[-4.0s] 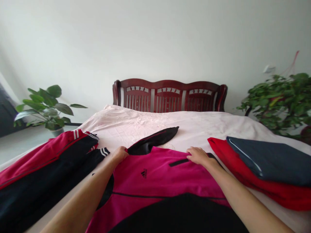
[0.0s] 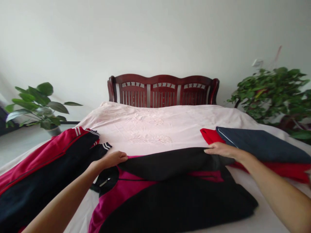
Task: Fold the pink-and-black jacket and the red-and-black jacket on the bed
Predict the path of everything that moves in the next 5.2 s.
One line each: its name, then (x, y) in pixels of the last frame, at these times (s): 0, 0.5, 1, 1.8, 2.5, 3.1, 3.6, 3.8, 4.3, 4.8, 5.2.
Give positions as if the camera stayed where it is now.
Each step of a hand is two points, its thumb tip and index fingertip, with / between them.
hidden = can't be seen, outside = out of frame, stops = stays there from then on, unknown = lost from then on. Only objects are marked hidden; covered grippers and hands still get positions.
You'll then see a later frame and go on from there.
pink-and-black jacket: (170, 191) (166, 192) (168, 191) (167, 191) (175, 194) (176, 193) (168, 193) (168, 193) (168, 193) (165, 195) (162, 196)
left hand: (129, 159)/(123, 163) (128, 158)/(126, 158) (160, 163)/(163, 161) (120, 181)/(124, 177) (91, 232)/(103, 221) (96, 218)/(104, 205) (132, 227)/(136, 201) (145, 206)/(143, 191) (158, 177)/(157, 164) (155, 178)/(156, 165) (218, 199)/(206, 170)

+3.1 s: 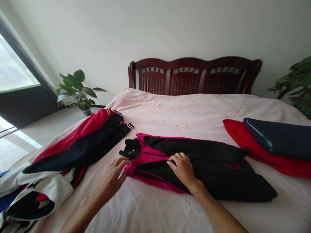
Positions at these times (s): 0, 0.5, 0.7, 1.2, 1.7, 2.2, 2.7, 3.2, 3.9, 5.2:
pink-and-black jacket: (192, 166) (184, 165) (184, 165) (184, 165) (182, 165) (180, 165) (177, 163) (156, 165) (160, 165) (162, 165)
left hand: (128, 171)/(133, 165) (152, 184)/(155, 168) (163, 172)/(161, 162) (173, 155)/(173, 145) (171, 156)/(172, 146) (232, 179)/(224, 155) (234, 163)/(221, 142) (177, 154)/(179, 146) (179, 146)/(179, 137) (193, 190)/(194, 191)
right hand: (168, 161)/(170, 161) (200, 152)/(199, 142) (209, 157)/(211, 148) (220, 152)/(218, 145) unknown

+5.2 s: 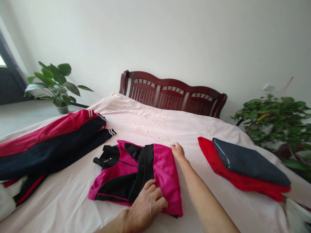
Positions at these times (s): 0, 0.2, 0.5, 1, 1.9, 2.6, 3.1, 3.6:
pink-and-black jacket: (138, 176) (138, 176) (138, 176) (138, 174) (142, 176) (131, 173) (133, 165) (129, 175)
left hand: (166, 204)/(166, 206) (165, 204)/(165, 206) (164, 207)/(164, 208) (169, 187)/(168, 187) (163, 171)/(158, 155) unknown
right hand: (170, 145)/(170, 147) (171, 145)/(169, 149) (169, 145)/(169, 149) (180, 163)/(178, 161) (178, 175)/(174, 169) (133, 163)/(135, 150) (118, 207)/(113, 188) (136, 147)/(136, 139)

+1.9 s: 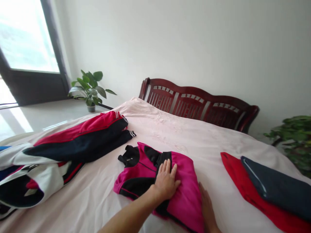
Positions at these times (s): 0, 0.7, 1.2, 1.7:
pink-and-black jacket: (160, 183) (151, 176) (151, 169) (146, 178)
right hand: (199, 191)/(194, 182) (154, 168)/(156, 155) (138, 208)/(136, 188) (158, 152)/(157, 144)

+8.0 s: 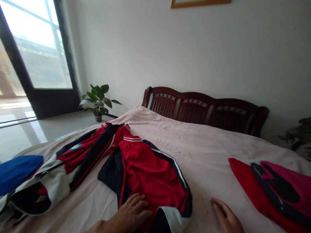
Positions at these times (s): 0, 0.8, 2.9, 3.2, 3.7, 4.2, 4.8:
red-and-black jacket with white collar: (151, 181) (230, 190) (172, 192) (166, 188) (167, 174) (171, 181) (173, 187)
left hand: outside/(156, 218) (219, 197)/(212, 202) unknown

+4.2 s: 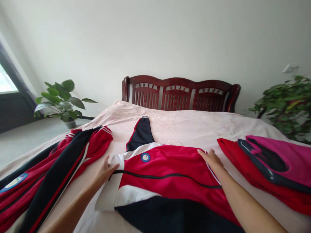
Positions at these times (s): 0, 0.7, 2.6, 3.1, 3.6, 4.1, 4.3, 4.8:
red-and-black jacket with white collar: (168, 181) (171, 187) (173, 195) (176, 197) (172, 190) (170, 187) (171, 192) (171, 192)
right hand: (199, 150)/(206, 149) (219, 176)/(216, 167) (243, 208)/(241, 209) unknown

